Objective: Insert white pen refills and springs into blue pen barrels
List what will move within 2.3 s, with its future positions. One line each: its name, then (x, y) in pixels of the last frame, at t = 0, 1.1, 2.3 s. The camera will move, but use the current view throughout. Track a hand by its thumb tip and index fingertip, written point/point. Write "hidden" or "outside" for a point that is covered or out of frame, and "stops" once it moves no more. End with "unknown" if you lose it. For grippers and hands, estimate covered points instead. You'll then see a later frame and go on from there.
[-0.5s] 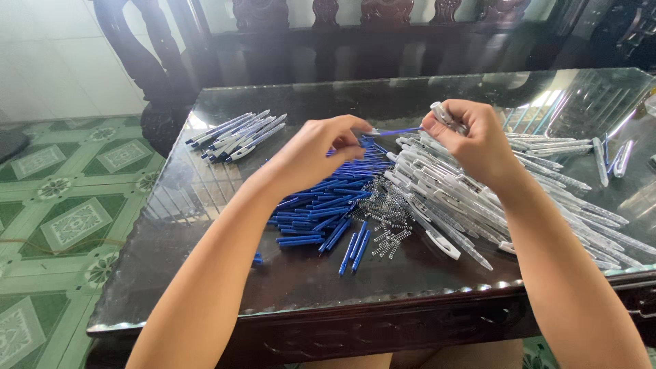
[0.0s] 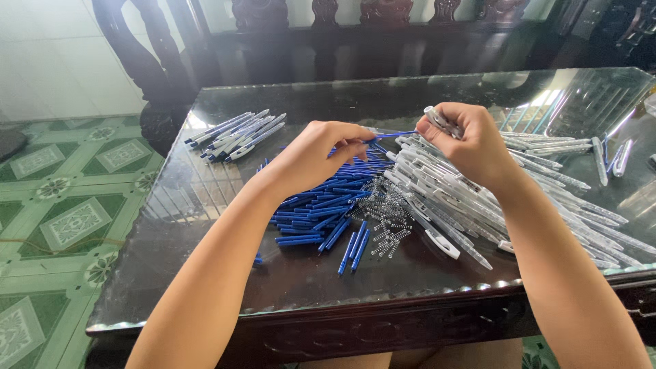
translucent white pen body: (443, 122) (429, 133) (424, 137)
thin blue pen refill: (391, 134) (381, 119) (377, 136)
left hand: (361, 149)/(378, 138) (348, 129)/(351, 128) (349, 143)/(351, 143)
right hand: (425, 126)/(427, 139) (405, 138)/(405, 141) (413, 139)/(401, 133)

